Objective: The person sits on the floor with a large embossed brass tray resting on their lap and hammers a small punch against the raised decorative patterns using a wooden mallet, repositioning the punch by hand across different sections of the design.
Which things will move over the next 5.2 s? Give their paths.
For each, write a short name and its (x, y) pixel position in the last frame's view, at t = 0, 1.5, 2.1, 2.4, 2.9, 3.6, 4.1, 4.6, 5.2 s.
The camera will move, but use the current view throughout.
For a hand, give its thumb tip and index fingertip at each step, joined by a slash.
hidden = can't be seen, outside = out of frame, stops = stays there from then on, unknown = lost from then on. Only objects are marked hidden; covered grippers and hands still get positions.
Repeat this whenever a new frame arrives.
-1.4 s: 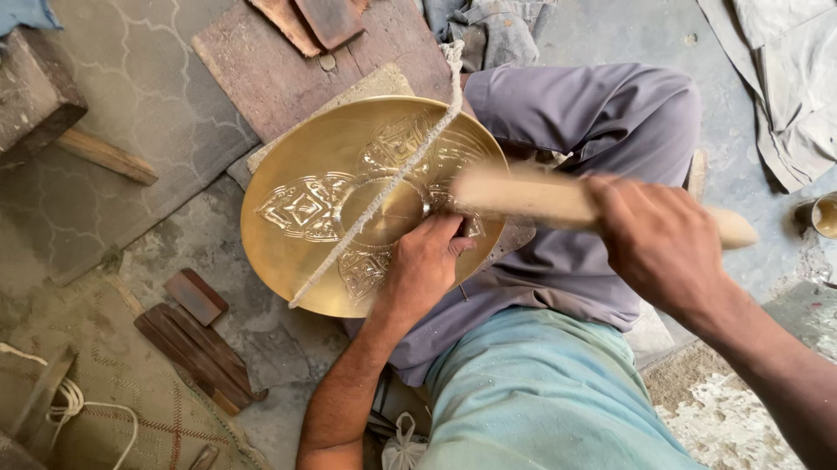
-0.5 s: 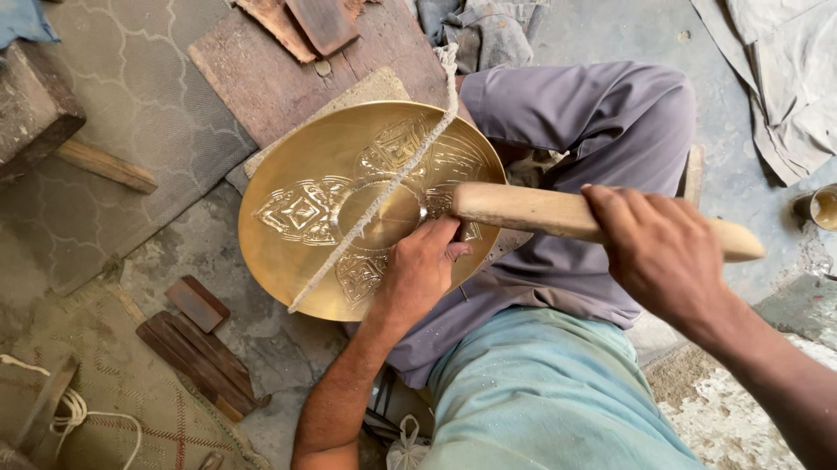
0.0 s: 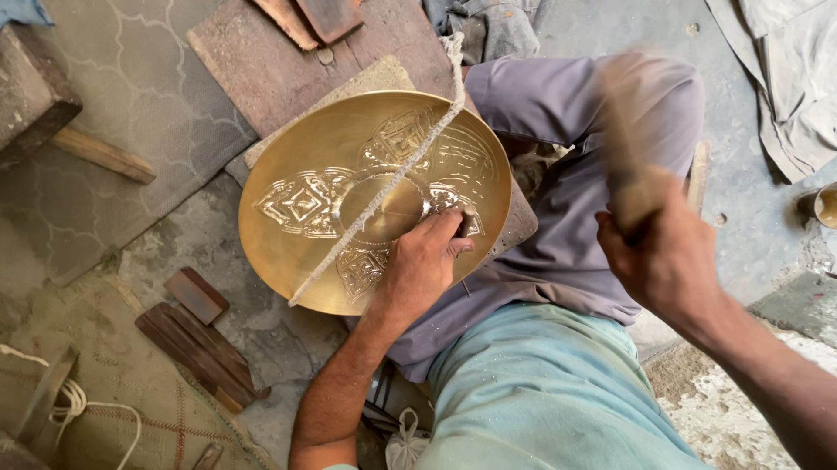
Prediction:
wooden mallet: (630, 157) (607, 219) (599, 231) (601, 235) (663, 176) (599, 249) (663, 188) (600, 228) (600, 252)
small metal punch: (464, 222) (465, 232) (465, 238) (464, 239) (469, 238) (464, 245) (464, 246) (465, 249) (442, 260)
left hand: (472, 245)/(463, 215) (468, 250)/(463, 230) (468, 256)/(466, 224) (468, 256)/(463, 236) (470, 259)/(466, 235) (464, 262)/(463, 240) (464, 268)/(461, 245) (461, 268)/(462, 244) (450, 271)/(446, 254)
right hand: (614, 212)/(624, 177) (611, 222)/(617, 187) (604, 231)/(616, 196) (603, 241)/(615, 202) (606, 240)/(638, 207) (603, 254)/(613, 219) (599, 251)/(629, 219) (599, 255)/(620, 220) (612, 268)/(610, 230)

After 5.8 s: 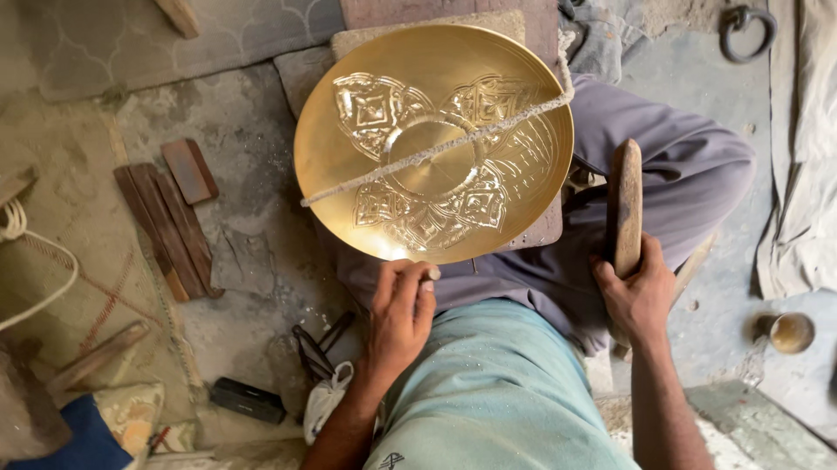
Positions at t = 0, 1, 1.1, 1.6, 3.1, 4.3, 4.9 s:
wooden mallet: (626, 235) (546, 136) (518, 135) (549, 145) (470, 138) (531, 151) (539, 145)
small metal punch: (429, 274) (387, 209) (390, 205) (395, 214) (397, 214) (402, 232) (409, 238)
left hand: (430, 282)/(431, 268) (410, 209)/(388, 204) (410, 206)/(388, 200) (411, 210)/(394, 204) (415, 216)/(398, 211) (422, 223)/(408, 225) (429, 228)/(414, 234)
right hand: (594, 253)/(630, 228) (580, 172)/(577, 100) (555, 171)/(547, 96) (529, 153)/(485, 105) (528, 141)/(496, 84) (507, 154)/(461, 120) (504, 159)/(466, 130)

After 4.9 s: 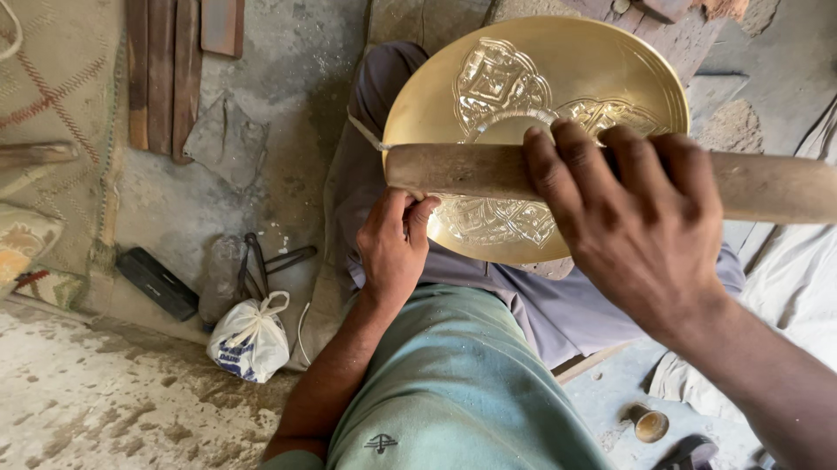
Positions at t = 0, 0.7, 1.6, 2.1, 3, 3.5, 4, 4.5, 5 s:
wooden mallet: (612, 178) (604, 175) (569, 182) (510, 179) (494, 170) (594, 192) (598, 191) (599, 193) (630, 231)
small metal punch: (412, 200) (413, 219) (411, 231) (415, 222) (416, 217) (423, 236) (423, 238) (426, 242) (429, 251)
left hand: (436, 199)/(418, 197) (438, 203)/(424, 198) (435, 211)/(422, 211) (443, 215)/(428, 218) (446, 220)/(429, 222) (446, 230)/(433, 224) (448, 229)/(434, 227) (449, 234)/(435, 231) (456, 239)/(440, 234)
right hand: (566, 173)/(554, 126) (555, 158)/(523, 114) (546, 175)/(521, 138) (540, 182)/(510, 138) (555, 179)/(534, 139) (531, 184)/(516, 148) (533, 187)/(515, 151) (527, 195)/(508, 155) (568, 227)/(555, 191)

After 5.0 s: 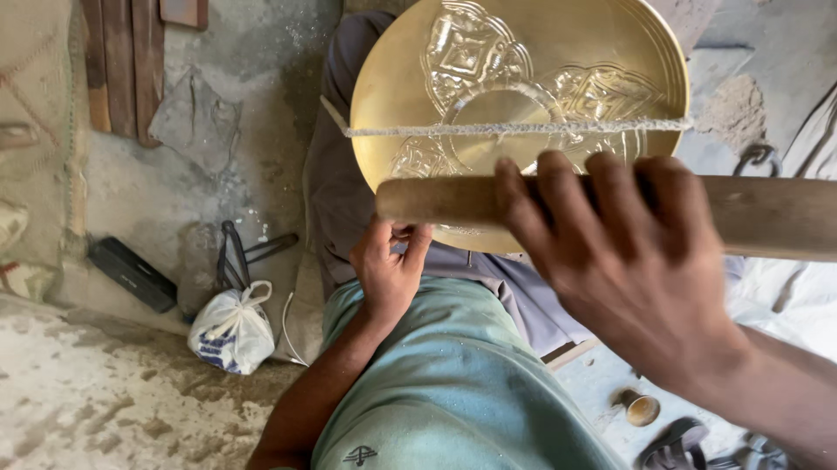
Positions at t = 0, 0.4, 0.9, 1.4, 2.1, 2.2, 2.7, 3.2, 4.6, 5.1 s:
wooden mallet: (615, 209) (721, 257) (677, 334) (632, 317) (555, 306) (581, 310) (544, 310) (547, 302) (572, 322) (604, 317)
small metal punch: (400, 232) (419, 206) (527, 229) (519, 234) (500, 234) (506, 234) (492, 235) (497, 236) (438, 270) (450, 268)
embossed brass tray: (518, 115) (518, 115) (518, 115) (518, 115) (518, 115) (518, 115) (518, 115) (518, 115) (518, 115) (561, 99)
white rope strap: (518, 128) (518, 128) (518, 128) (518, 128) (518, 128) (518, 128) (518, 128) (518, 128) (518, 128) (512, 156)
left hand: (430, 219)/(412, 214) (443, 217)/(433, 196) (507, 249)/(532, 224) (495, 246)/(525, 228) (486, 248)/(507, 233) (486, 247)/(508, 230) (479, 242)/(496, 230) (477, 249)/(499, 234) (437, 256)/(453, 247) (512, 168)/(511, 148)
right hand: (546, 205)/(531, 164) (653, 296)/(687, 279) (606, 333)/(642, 325) (593, 310)/(629, 300) (551, 317)/(579, 301) (557, 312)/(588, 306) (540, 321)/(568, 301) (532, 326)/(563, 304) (538, 325)/(560, 327) (568, 319)/(592, 316)

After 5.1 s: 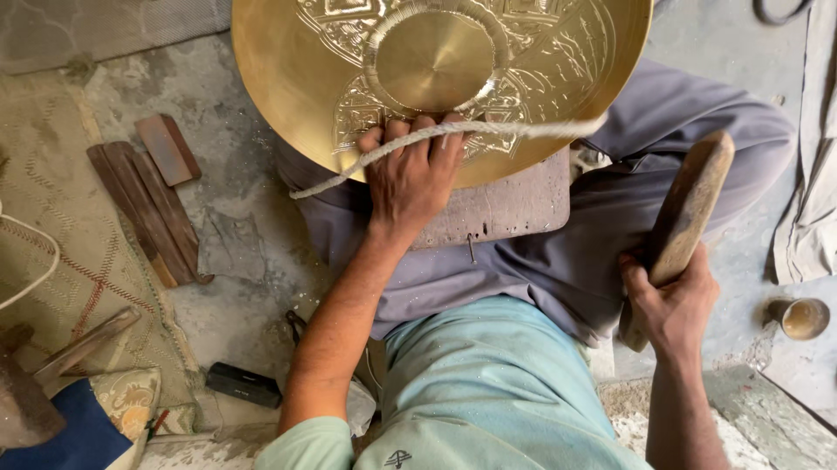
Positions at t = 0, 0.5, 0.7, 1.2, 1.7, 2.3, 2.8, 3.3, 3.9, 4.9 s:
wooden mallet: (676, 238) (683, 254) (670, 267) (655, 262) (530, 128) (545, 123) (545, 129) (554, 285) (605, 324) (805, 274)
small metal punch: (454, 270) (470, 261) (467, 257) (454, 242) (461, 205) (472, 277) (474, 279) (469, 276) (466, 270) (413, 238)
embossed brass tray: (438, 46) (425, 119) (424, 120) (425, 136) (444, 94) (443, 92) (445, 98) (436, 121) (434, 125) (423, 134)
white rope strap: (447, 128) (462, 229) (449, 213) (440, 214) (439, 163) (441, 164) (441, 164) (436, 228) (433, 227) (398, 187)
left hand: (465, 139)/(451, 121) (469, 267)/(467, 246) (480, 241)/(468, 232) (442, 211)/(465, 203) (479, 175)/(467, 152) (472, 238)/(471, 227) (470, 239)/(465, 228) (473, 240)/(466, 228) (474, 238)/(467, 227) (442, 219)/(415, 188)
right hand: (632, 259)/(663, 243) (631, 281)/(666, 261) (617, 299)/(654, 275) (618, 293)/(656, 268) (511, 195)/(537, 151) (518, 184)/(543, 137) (517, 183)/(545, 133) (554, 315)/(575, 260) (583, 350)/(642, 298) (670, 389)/(711, 347)

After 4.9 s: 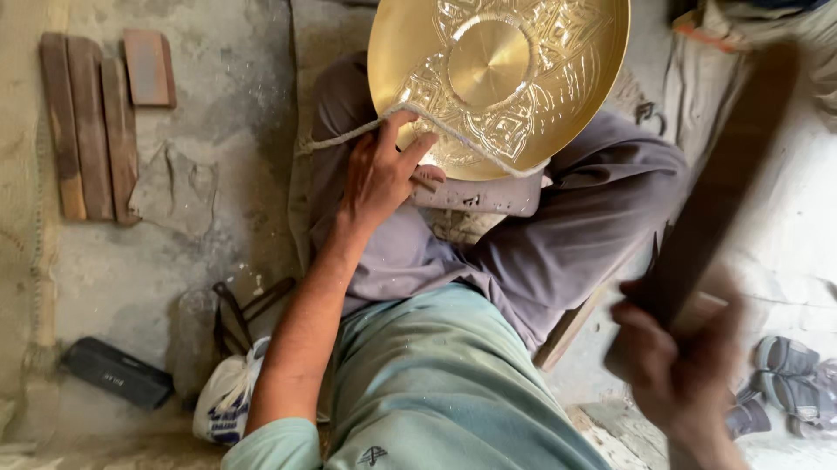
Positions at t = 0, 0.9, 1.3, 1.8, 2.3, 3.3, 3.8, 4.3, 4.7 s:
wooden mallet: (710, 215) (533, 258) (699, 306) (799, 360) (711, 260) (610, 145) (640, 115) (645, 96) (673, 175)
small metal punch: (421, 181) (424, 168) (425, 169) (424, 170) (428, 171) (420, 199) (402, 147) (373, 141) (472, 143)
embossed brass tray: (496, 55) (493, 49) (490, 48) (487, 48) (493, 54) (504, 76) (507, 74) stops
white rope strap: (432, 121) (417, 101) (418, 99) (418, 100) (423, 102) (433, 139) (498, 83) (498, 79) (517, 80)
left hand: (451, 169)/(440, 132) (444, 136)/(439, 118) (441, 135)/(436, 120) (443, 130)/(437, 116) (442, 134)/(437, 121) (411, 169)/(422, 130) (403, 104)/(400, 83) (382, 93)/(377, 82) (479, 147)/(482, 128)
right hand: (621, 316)/(646, 287) (531, 301)/(549, 284) (595, 298)/(600, 272) (688, 346)/(669, 316) unknown

